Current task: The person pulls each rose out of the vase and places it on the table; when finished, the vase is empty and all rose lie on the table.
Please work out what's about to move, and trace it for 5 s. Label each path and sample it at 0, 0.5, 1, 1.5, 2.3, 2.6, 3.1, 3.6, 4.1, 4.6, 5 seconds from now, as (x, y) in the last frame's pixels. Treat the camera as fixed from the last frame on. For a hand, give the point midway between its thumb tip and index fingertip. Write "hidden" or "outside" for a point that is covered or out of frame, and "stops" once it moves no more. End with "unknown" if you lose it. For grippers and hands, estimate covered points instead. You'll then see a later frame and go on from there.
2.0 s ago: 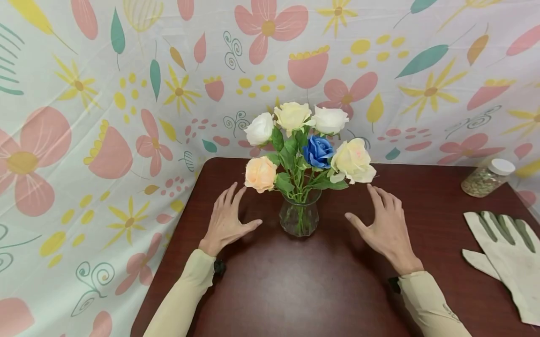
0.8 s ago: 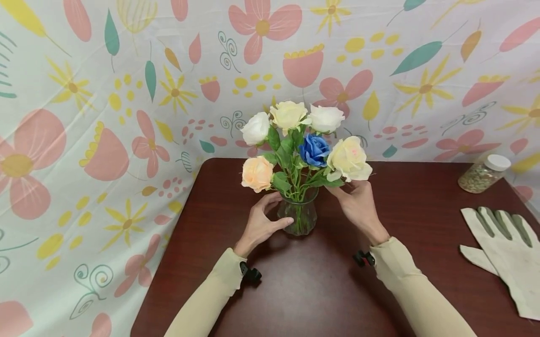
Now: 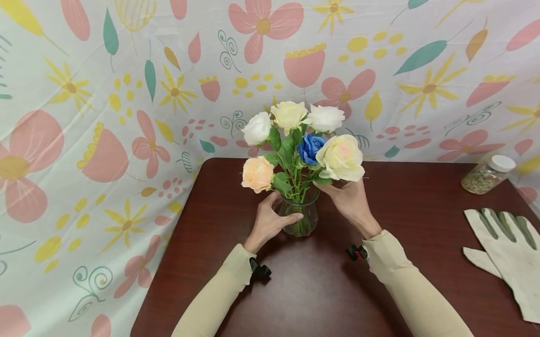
large cream rose: (340, 158) (344, 156) (352, 156) (368, 155) (408, 148) (422, 147) (459, 143) (513, 141) (531, 134) (511, 129) (467, 138)
right hand: (327, 168) (331, 161) (338, 157) (352, 151) (380, 147) (386, 145) (404, 149) (438, 146) (468, 148) (465, 156) (446, 168)

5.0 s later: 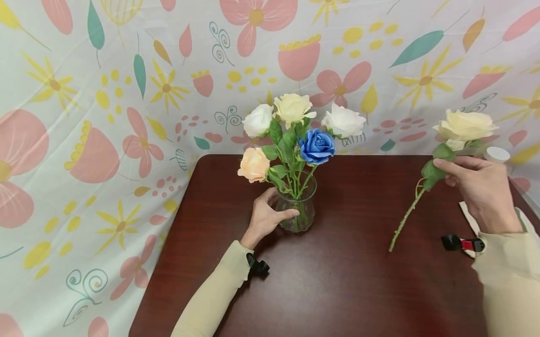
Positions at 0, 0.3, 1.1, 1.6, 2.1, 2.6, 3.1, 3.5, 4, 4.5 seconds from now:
large cream rose: (464, 128) (436, 142) (413, 160) (409, 166) stops
right hand: (443, 159) (441, 167) (426, 181) (426, 185) (425, 186) (430, 185) (418, 173) (386, 175) (342, 177) (322, 170)

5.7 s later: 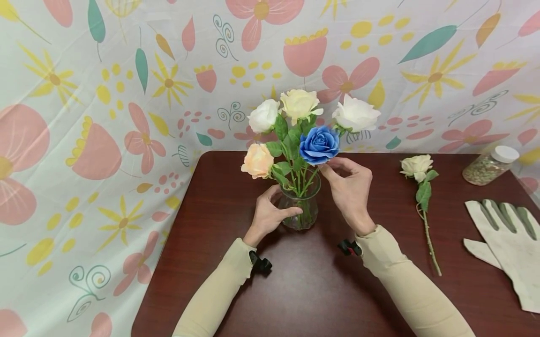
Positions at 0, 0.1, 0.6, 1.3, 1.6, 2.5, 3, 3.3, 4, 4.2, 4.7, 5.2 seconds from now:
white rose: (355, 114) (358, 113) (372, 105) (405, 97) (426, 94) (515, 93) outside outside (444, 114) (425, 123) (401, 145) (393, 158)
right hand: (328, 161) (330, 159) (339, 153) (359, 148) (370, 147) (413, 140) (449, 145) (460, 151) (428, 169) (418, 173) (409, 184) (409, 191)

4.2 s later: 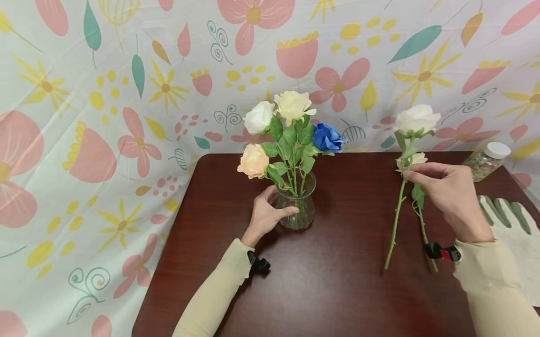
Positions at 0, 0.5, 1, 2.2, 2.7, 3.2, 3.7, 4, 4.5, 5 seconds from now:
white rose: (416, 121) (393, 144) (386, 156) (383, 166) stops
right hand: (412, 170) (404, 182) (404, 188) (401, 199) (401, 197) (400, 192) (382, 184) (368, 178) (338, 172) (319, 166)

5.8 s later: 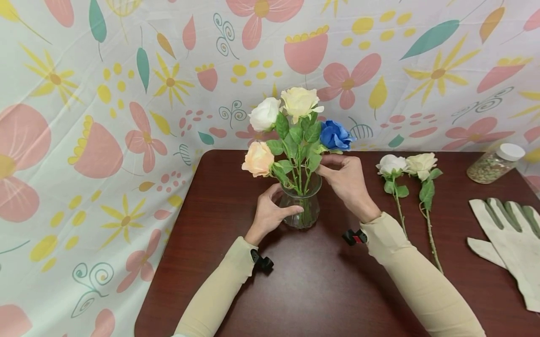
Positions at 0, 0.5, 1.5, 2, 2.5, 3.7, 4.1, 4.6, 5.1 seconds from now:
blue rose: (336, 136) (344, 131) (376, 117) (403, 109) (447, 100) (462, 118) (417, 133) (394, 149) (382, 159)
right hand: (319, 162) (323, 158) (345, 143) (362, 135) (389, 123) (418, 142) (394, 158) (385, 173) (382, 183)

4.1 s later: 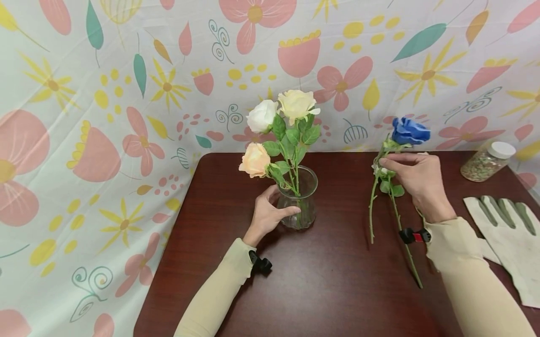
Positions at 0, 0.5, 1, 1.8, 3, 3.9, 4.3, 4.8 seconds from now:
blue rose: (410, 132) (389, 149) (377, 159) (368, 164) (350, 169) stops
right hand: (389, 157) (381, 173) (378, 183) (378, 190) (380, 182) (340, 170) (317, 165) (306, 159)

